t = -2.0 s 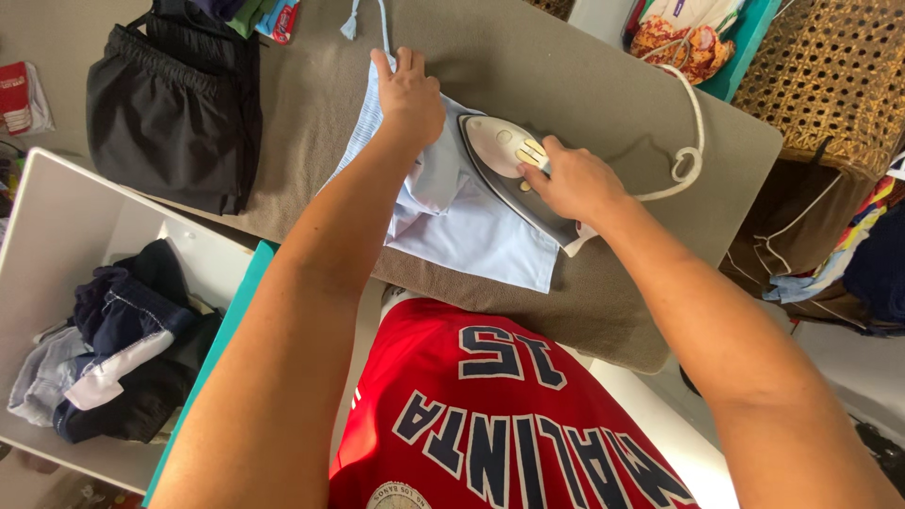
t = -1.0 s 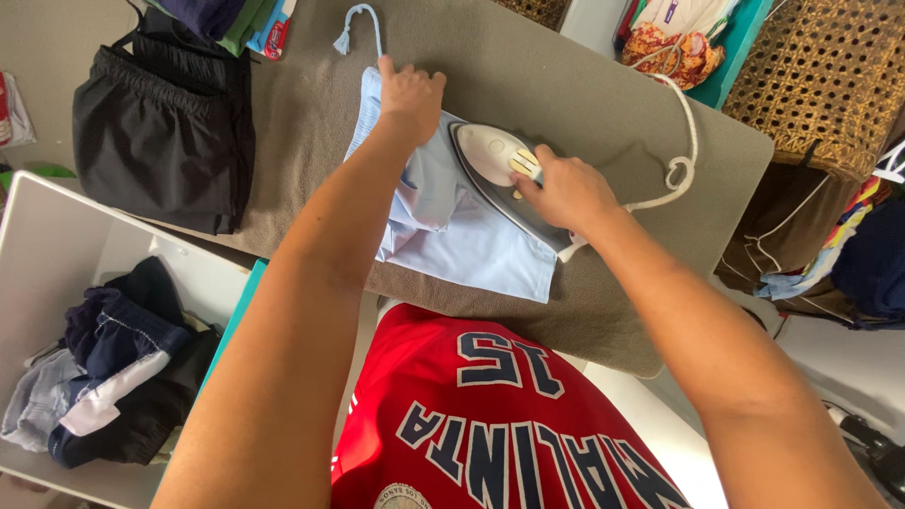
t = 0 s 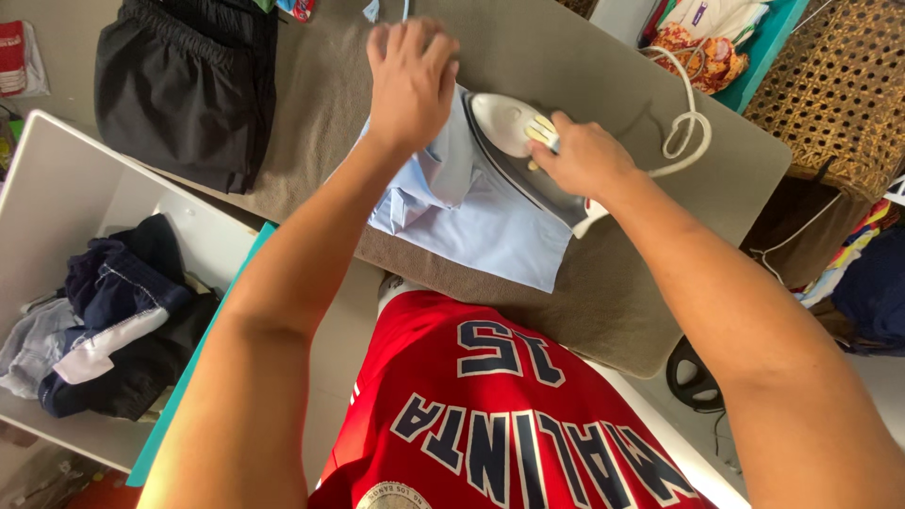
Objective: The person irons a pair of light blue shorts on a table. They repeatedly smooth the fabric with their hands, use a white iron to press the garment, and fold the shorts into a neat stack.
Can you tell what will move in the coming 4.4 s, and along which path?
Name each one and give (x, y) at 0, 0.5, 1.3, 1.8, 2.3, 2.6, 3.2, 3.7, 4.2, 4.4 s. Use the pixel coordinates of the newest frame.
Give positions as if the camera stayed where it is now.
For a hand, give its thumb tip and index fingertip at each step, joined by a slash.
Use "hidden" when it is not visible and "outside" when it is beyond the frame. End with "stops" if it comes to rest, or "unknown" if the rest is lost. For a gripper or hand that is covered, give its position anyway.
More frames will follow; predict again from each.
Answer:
white steam iron: (523, 153) (543, 171) (590, 214) (556, 265) (517, 258) (489, 249) (506, 258) (477, 249) (454, 249) (431, 242)
light blue shorts: (452, 195) (452, 195) (452, 195) (450, 188) (447, 182) (451, 180) (449, 180) (454, 170) stops
left hand: (452, 75)/(452, 54) (442, 269)/(449, 249) (420, 279)/(427, 248) (388, 241)/(347, 219) (386, 211)/(382, 195) (391, 191)/(382, 185) (375, 218)/(315, 176) (356, 212)/(326, 180) (340, 202)/(333, 194) (334, 194)/(333, 183)
right hand: (530, 143)/(557, 132) (547, 163)/(574, 154) (605, 219)/(621, 196) (566, 265)/(584, 250) (520, 265)/(544, 251) (490, 255)/(513, 234) (510, 267)/(531, 243) (477, 258)/(498, 236) (455, 258)/(476, 235) (429, 251)/(450, 228)

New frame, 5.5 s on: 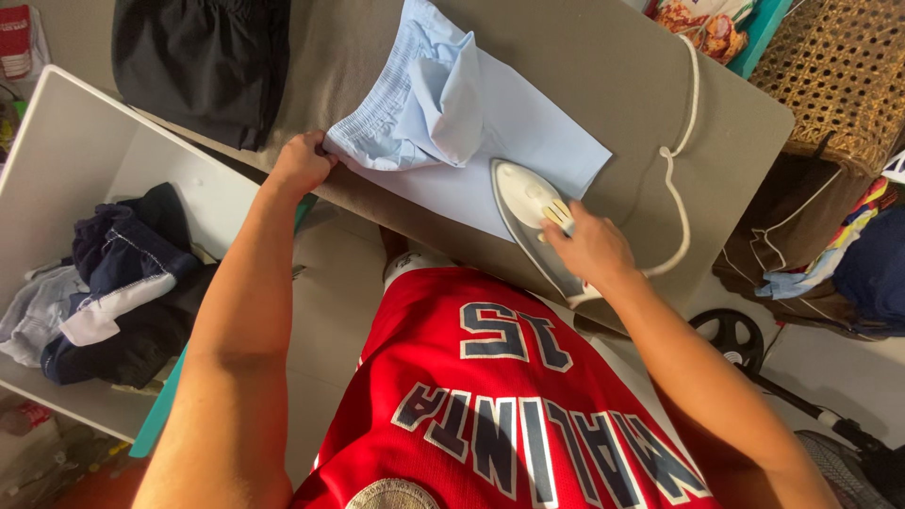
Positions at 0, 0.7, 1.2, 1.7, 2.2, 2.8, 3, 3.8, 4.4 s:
white steam iron: (542, 222) (560, 233) (550, 221) (556, 223) (581, 251) (560, 221) (553, 219) (529, 215) (489, 217)
light blue shorts: (464, 124) (478, 128) (484, 123) (492, 138) (501, 139) (503, 133) stops
left hand: (334, 160)/(330, 148) (328, 146)/(325, 124) (478, 127)/(461, 80) (463, 101)/(455, 87) (473, 97)/(459, 85) (503, 150)/(521, 71) (438, 166)/(489, 137) (405, 164)/(416, 102) (356, 171)/(382, 154)
right hand: (541, 223)/(567, 220) (559, 231)/(586, 224) (550, 223)/(574, 224) (552, 233)/(577, 222) (575, 260)/(602, 258) (557, 233)/(579, 219) (552, 237)/(574, 221) (533, 234)/(553, 213) (488, 228)/(509, 206)

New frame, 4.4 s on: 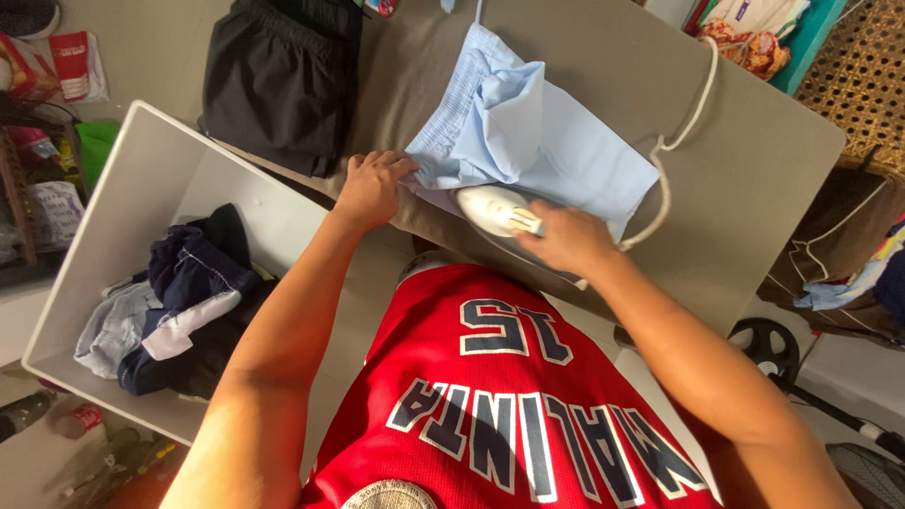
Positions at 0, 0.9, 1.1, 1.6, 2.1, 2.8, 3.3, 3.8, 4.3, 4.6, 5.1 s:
white steam iron: (518, 226) (793, 172) (813, 145) (772, 211) (762, 207) stops
light blue shorts: (526, 141) (518, 150) (517, 154) (507, 156) (514, 152) (513, 148) (481, 89) (503, 73) (519, 62) (526, 59) (537, 138)
left hand: (388, 186)/(412, 168) (387, 185)/(403, 160) (383, 188)/(401, 162) (389, 198)/(375, 164) (394, 165)/(373, 156) (399, 172)/(389, 164) (363, 27)/(353, 8) unknown
right hand: (517, 237)/(537, 215) (760, 213)/(804, 174) (753, 184)/(823, 158) (703, 229)/(740, 224) (603, 261)/(616, 258) (478, 136)/(494, 86) (586, 152)/(596, 125) (532, 257)/(534, 243) (555, 147)/(588, 122) (580, 122)/(584, 107) (593, 221)/(597, 215)

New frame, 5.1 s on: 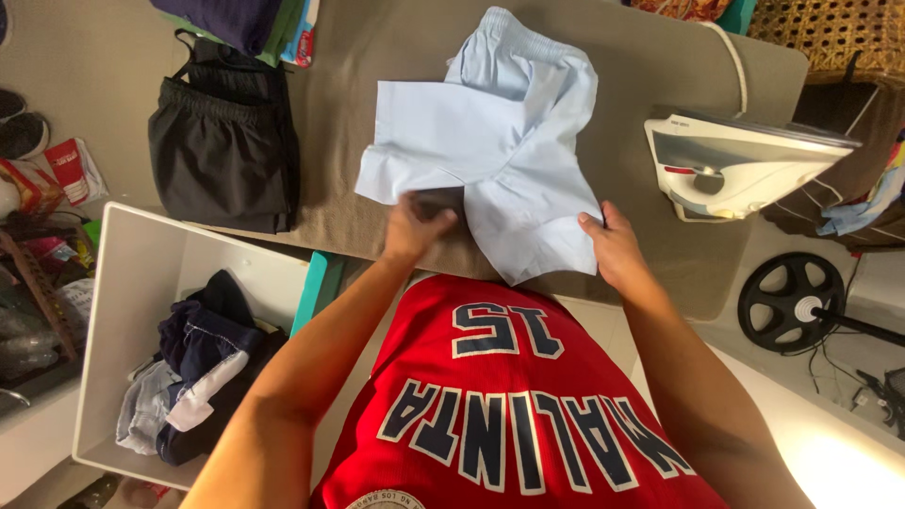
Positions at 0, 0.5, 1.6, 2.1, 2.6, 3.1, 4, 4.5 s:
light blue shorts: (502, 148) (502, 150) (437, 161) (426, 154) (430, 165) (442, 167) (438, 175) (444, 176)
left hand: (453, 219)/(428, 201) (411, 136)/(366, 92) (403, 35)/(394, 27) (353, 37)/(348, 25) (561, 263)/(557, 235) (552, 262)/(560, 249) (552, 271)/(575, 253) (490, 250)/(482, 205)
right hand: (579, 214)/(582, 205) (568, 235)/(581, 211) (549, 150)/(561, 116) (544, 197)/(555, 175) (562, 182)/(566, 170) (573, 183)/(572, 168) (561, 188)/(565, 167) (564, 186)/(585, 149)

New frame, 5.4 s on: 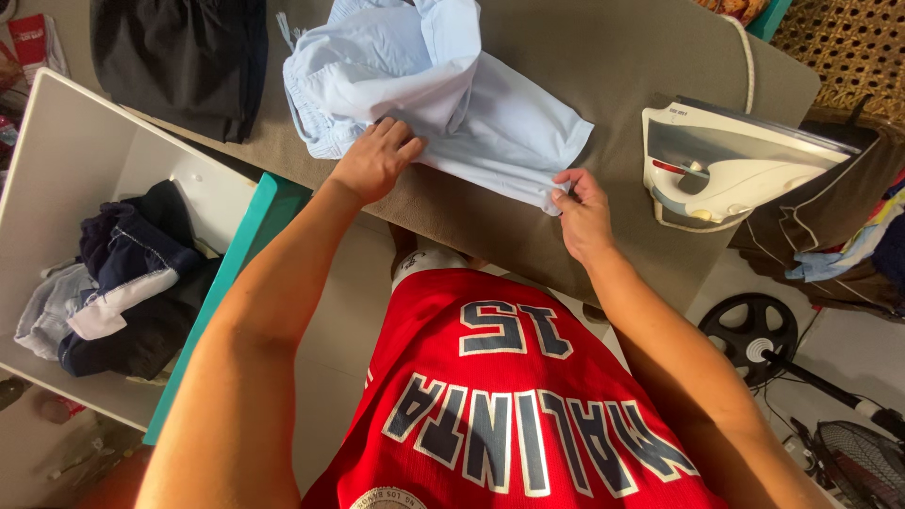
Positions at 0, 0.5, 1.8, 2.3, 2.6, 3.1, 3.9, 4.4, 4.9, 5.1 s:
light blue shorts: (436, 99) (437, 107) (429, 115) (433, 119) (430, 116) (428, 115) (424, 115) (420, 110) stops
left hand: (401, 159)/(420, 143) (390, 166)/(403, 155) (362, 160)/(361, 144) (481, 225)/(491, 185) (478, 237)/(493, 192) (473, 233)/(494, 194) (481, 156)/(468, 89) (486, 137)/(487, 87) (451, 164)/(492, 79) (456, 158)/(492, 76)
right hand: (551, 191)/(556, 181) (537, 215)/(534, 205) (523, 238)/(525, 230) (538, 204)/(559, 204) (541, 188)/(565, 174) (540, 192)/(565, 173) (530, 207)/(546, 133) (521, 198)/(544, 130) (514, 186)/(545, 130) (522, 188)/(545, 132)

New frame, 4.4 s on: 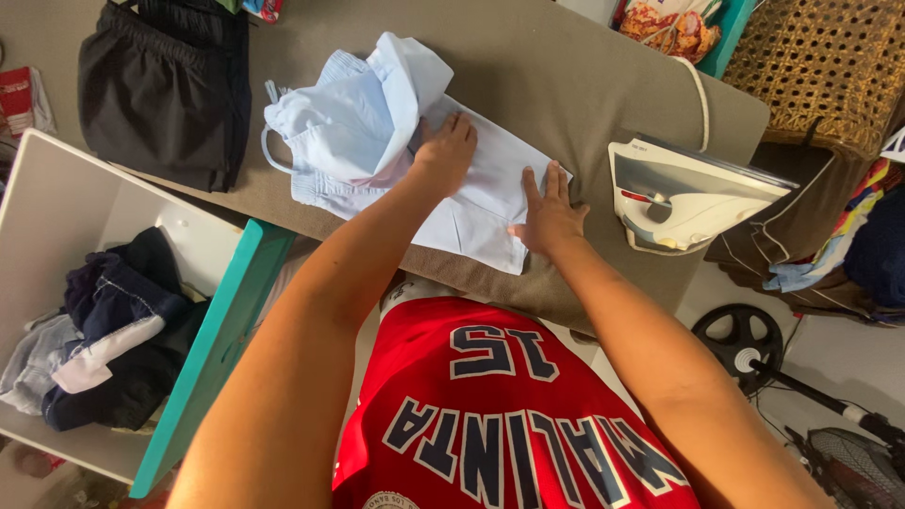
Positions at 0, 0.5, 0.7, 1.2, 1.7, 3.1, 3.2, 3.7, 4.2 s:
white steam iron: (684, 195) (684, 195) (684, 195) (684, 195) (693, 185) (483, 157) (491, 160) (502, 155) (429, 107)
light blue shorts: (407, 153) (408, 151) (407, 151) (414, 153) (422, 158) (403, 170) (402, 166) (401, 153) (392, 146)
left hand: (472, 173)/(470, 128) (439, 201)/(474, 121) (444, 195)/(475, 118) (516, 236)/(527, 187) (440, 129)/(433, 116) (397, 46)/(380, 23) (375, 18)/outside (350, 41)/(327, 14) (351, 27)/outside
right hand: (509, 232)/(527, 167) (502, 222)/(528, 167) (509, 223)/(527, 168) (574, 263)/(585, 245) (652, 211)/(674, 200) (501, 158)/(526, 134) (509, 164)/(535, 146) (522, 184)/(551, 167) (461, 146)/(487, 126)

